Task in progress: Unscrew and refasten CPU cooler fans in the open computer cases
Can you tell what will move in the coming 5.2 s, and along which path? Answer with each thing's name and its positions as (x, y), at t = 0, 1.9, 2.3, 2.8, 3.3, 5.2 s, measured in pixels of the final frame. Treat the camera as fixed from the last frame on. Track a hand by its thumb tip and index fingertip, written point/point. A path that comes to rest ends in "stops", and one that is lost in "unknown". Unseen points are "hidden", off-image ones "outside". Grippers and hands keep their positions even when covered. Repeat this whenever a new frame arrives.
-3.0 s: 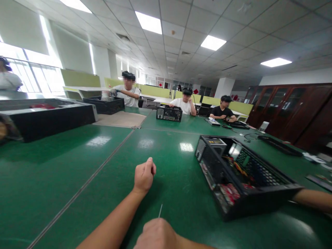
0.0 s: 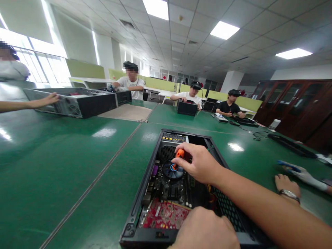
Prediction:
orange and black screwdriver: (178, 156) hidden (150, 202) (147, 208) (147, 208) hidden
black computer case with red graphics card: (184, 190) (35, 140) stops

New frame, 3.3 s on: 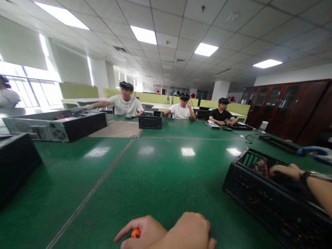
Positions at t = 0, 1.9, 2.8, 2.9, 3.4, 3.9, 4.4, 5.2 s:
orange and black screwdriver: (136, 234) hidden (250, 195) (202, 156) (155, 171) (157, 170) (156, 170) (175, 163)
black computer case with grey power supply: (280, 197) (280, 197) (203, 197) (194, 197) (144, 197) (151, 196) (151, 196) (157, 181)
left hand: (215, 245)/(207, 241) (189, 224)/(189, 202) unknown
right hand: outside/(113, 244) (267, 162)/(258, 158) (265, 195)/(247, 174) (210, 162)/(207, 144) (156, 172)/(150, 166) (159, 170)/(152, 164) (160, 170)/(152, 163) (177, 169)/(164, 161)

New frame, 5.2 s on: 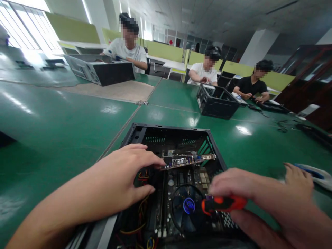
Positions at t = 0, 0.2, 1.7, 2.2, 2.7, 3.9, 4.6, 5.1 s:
orange and black screwdriver: (223, 204) (231, 215) outside outside outside hidden outside (249, 218)
black computer case with grey power supply: (171, 190) (170, 192) outside hidden hidden hidden hidden hidden
black computer case with turquoise fan: (217, 102) (217, 102) (217, 102) (217, 102) (217, 102) (251, 186) outside outside
left hand: (151, 188)/(164, 169) (151, 188)/(163, 169) (156, 190)/(161, 175) unknown
right hand: (223, 214)/(197, 196) (257, 155)/(240, 152) outside/(326, 197) (159, 180)/(151, 186) outside/(124, 228) unknown

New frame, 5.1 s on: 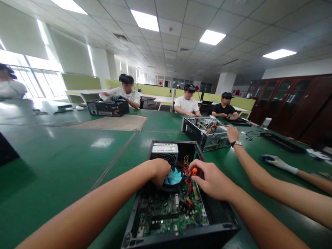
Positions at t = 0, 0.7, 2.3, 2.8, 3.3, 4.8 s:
black computer case with turquoise fan: (177, 197) (177, 197) (201, 189) (143, 179) (61, 166) (61, 166)
silver and black computer case: (206, 133) (206, 133) (206, 133) (206, 133) (206, 133) (216, 155)
left hand: (158, 188)/(161, 180) (166, 167)/(156, 165) (191, 210)/(181, 216) (168, 200)/(167, 178) (175, 204)/(173, 195) (216, 156)/(205, 160)
right hand: (195, 178)/(191, 174) (184, 185)/(188, 179) unknown

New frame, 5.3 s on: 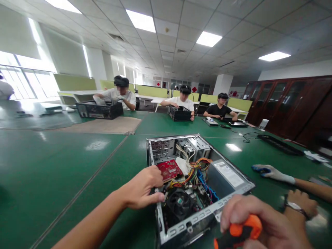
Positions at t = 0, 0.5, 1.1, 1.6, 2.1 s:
orange and black screwdriver: hidden hidden (197, 206) (119, 226) (118, 222)
silver and black computer case: (195, 185) (168, 206) (168, 206) (167, 211) (159, 210)
left hand: (166, 199)/(155, 197) outside/(137, 242) outside/(152, 235) (131, 181)/(126, 194) (130, 181)/(116, 197)

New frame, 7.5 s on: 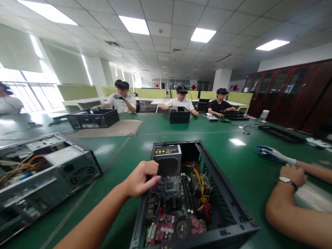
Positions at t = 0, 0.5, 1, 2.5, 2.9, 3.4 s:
orange and black screwdriver: hidden (171, 199) hidden (164, 167) (160, 177) (161, 177)
black computer case with red graphics card: (189, 197) (172, 216) (172, 216) (172, 216) (162, 218) (163, 218)
black CPU cooler fan with lit logo: (200, 185) hidden hidden (152, 197) (142, 198) (142, 198)
left hand: (163, 178)/(148, 186) (146, 184)/(150, 183) (142, 187)/(150, 182) (149, 216)/(166, 185) (129, 175)/(125, 190) (130, 175)/(127, 191)
right hand: outside (173, 215)/(168, 204) unknown

